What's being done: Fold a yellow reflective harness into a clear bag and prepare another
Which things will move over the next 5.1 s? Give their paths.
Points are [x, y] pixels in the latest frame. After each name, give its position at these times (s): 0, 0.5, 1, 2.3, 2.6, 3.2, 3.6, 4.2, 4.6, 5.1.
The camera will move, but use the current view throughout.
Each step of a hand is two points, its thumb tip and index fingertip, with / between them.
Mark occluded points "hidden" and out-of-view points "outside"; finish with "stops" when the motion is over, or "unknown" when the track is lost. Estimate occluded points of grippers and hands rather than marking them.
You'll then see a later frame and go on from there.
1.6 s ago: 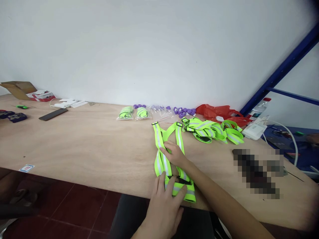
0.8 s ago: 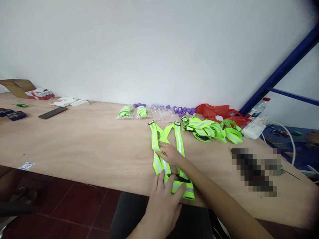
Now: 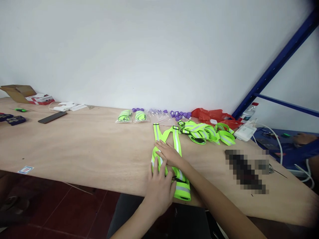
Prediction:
left hand: [173, 180]/[173, 172] [175, 183]/[169, 171] [176, 184]/[171, 172] [173, 212]/[168, 185] [170, 200]/[168, 188] [170, 203]/[173, 183] [170, 197]/[170, 176] [164, 158]/[161, 166] [163, 159]/[161, 162] [164, 160]/[162, 162]
right hand: [156, 152]/[153, 144] [167, 144]/[162, 141] [174, 177]/[171, 163] [181, 201]/[176, 182] [182, 200]/[179, 180] [183, 200]/[177, 188] [184, 192]/[179, 185] [177, 164]/[179, 167] [177, 164]/[176, 158] [178, 167]/[175, 157]

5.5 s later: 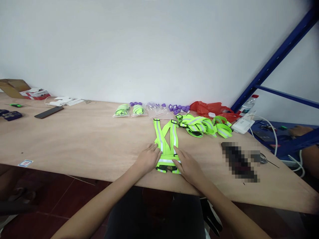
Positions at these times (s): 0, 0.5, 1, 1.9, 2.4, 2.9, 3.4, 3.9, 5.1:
yellow reflective harness: [167, 150] [167, 150] [168, 150] [169, 146] [169, 142] [169, 142] [166, 153] [166, 161] [168, 163]
left hand: [161, 152]/[160, 154] [167, 169]/[165, 153] [166, 177]/[166, 155] [168, 164]/[166, 156] [168, 141]/[165, 146] [169, 142]/[168, 143] [167, 163]/[166, 150] [169, 185]/[173, 165] [170, 194]/[176, 168]
right hand: [174, 158]/[172, 147] [174, 163]/[171, 154] [173, 172]/[169, 157] [175, 165]/[172, 159] [173, 146]/[171, 148] [173, 145]/[170, 139] [170, 158]/[165, 149] [171, 161]/[166, 159] [170, 136]/[167, 133]

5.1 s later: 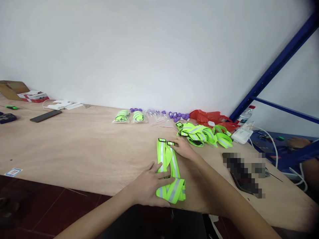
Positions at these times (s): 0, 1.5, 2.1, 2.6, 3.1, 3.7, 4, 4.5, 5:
yellow reflective harness: [169, 174] [172, 173] [169, 174] [169, 181] [170, 171] [167, 168] stops
left hand: [171, 211]/[177, 180] [171, 180]/[172, 175] [160, 197]/[167, 183] [167, 208]/[169, 193] [168, 169]/[167, 172] [165, 166]/[164, 166] [163, 163]/[163, 167] [166, 190]/[169, 174] [167, 185]/[168, 167]
right hand: [171, 145]/[168, 141] [172, 196]/[167, 183] [174, 199]/[168, 181] [171, 211]/[168, 188] [171, 171]/[175, 175] [168, 167]/[168, 164] [169, 174]/[166, 167] [169, 176]/[166, 169] [170, 176]/[167, 169]

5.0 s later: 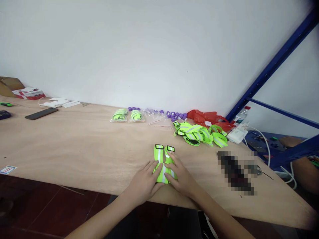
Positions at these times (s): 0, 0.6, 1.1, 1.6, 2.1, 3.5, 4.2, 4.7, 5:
yellow reflective harness: [164, 167] [164, 167] [167, 161] [164, 156] [164, 154] [166, 155] [165, 150] [165, 149] [162, 155]
clear zip bag: [151, 116] [151, 116] [151, 116] [151, 116] [151, 116] [151, 116] [152, 115] [154, 118] [156, 125]
left hand: [163, 183]/[164, 165] [164, 183]/[164, 166] [167, 167]/[166, 165] [163, 148]/[163, 151] [162, 145]/[161, 144] [165, 146]/[164, 146] [151, 128]/[153, 127] [151, 123]/[154, 121] [150, 131]/[154, 131]
right hand: [166, 173]/[163, 167] [166, 173]/[161, 164] [169, 171]/[168, 162] [168, 154]/[167, 150] [165, 147]/[165, 147] [161, 158]/[161, 146] [164, 150]/[165, 142] [165, 150]/[165, 142] [160, 161]/[160, 145]

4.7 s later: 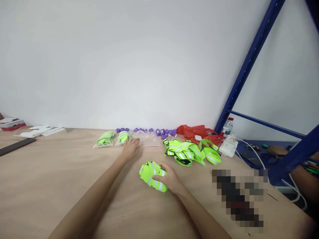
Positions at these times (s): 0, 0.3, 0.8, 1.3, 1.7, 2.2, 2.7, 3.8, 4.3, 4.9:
yellow reflective harness: [154, 177] [149, 185] [146, 186] [143, 190] [140, 204] [138, 237] [148, 195] [152, 184] [153, 188] [150, 178]
clear zip bag: [141, 139] [140, 148] [140, 160] [142, 166] [135, 173] [116, 203] [129, 175] [128, 178] [133, 181] [133, 178]
left hand: [138, 145]/[142, 142] [134, 157]/[139, 156] [141, 169]/[147, 167] [136, 163]/[146, 158] [135, 184]/[142, 153] outside/[156, 179] [132, 189]/[139, 155] [149, 198]/[150, 169] [154, 201]/[158, 170] [153, 190]/[155, 166]
right hand: [153, 177]/[153, 166] [147, 194]/[146, 173] [146, 195]/[143, 177] [143, 199]/[141, 180] [143, 218]/[142, 191] outside/[137, 223] [150, 203]/[147, 182] [150, 181]/[150, 173] [154, 175]/[157, 173] [156, 166]/[158, 167]

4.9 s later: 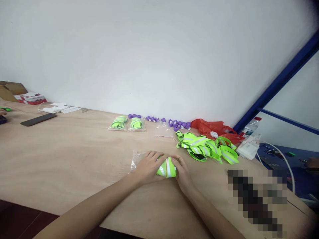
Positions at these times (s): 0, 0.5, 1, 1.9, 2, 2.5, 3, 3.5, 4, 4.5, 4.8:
yellow reflective harness: [163, 167] [160, 163] [158, 162] [146, 163] [145, 164] [145, 164] [146, 164] [145, 164] [145, 157] [153, 167] [163, 157]
clear zip bag: [149, 164] [146, 162] [146, 161] [150, 165] [150, 165] [149, 165] [150, 166] [149, 165] [143, 153] [153, 164] [164, 152]
left hand: [166, 178]/[169, 157] [166, 178]/[165, 153] [161, 179]/[164, 148] [168, 178]/[170, 160] [168, 178]/[170, 162] [165, 185]/[171, 158] [166, 184]/[170, 167] [167, 184]/[171, 166] [135, 131]/[142, 136] [145, 140]/[159, 151] [165, 161]/[165, 153]
right hand: [172, 157]/[173, 157] [167, 162]/[167, 157] [167, 161]/[167, 154] [162, 170]/[165, 173] [163, 172]/[165, 174] [160, 169]/[160, 161] [158, 174]/[159, 175] [160, 174]/[161, 176] [157, 173]/[161, 154] [160, 169]/[157, 163] [167, 160]/[167, 155]

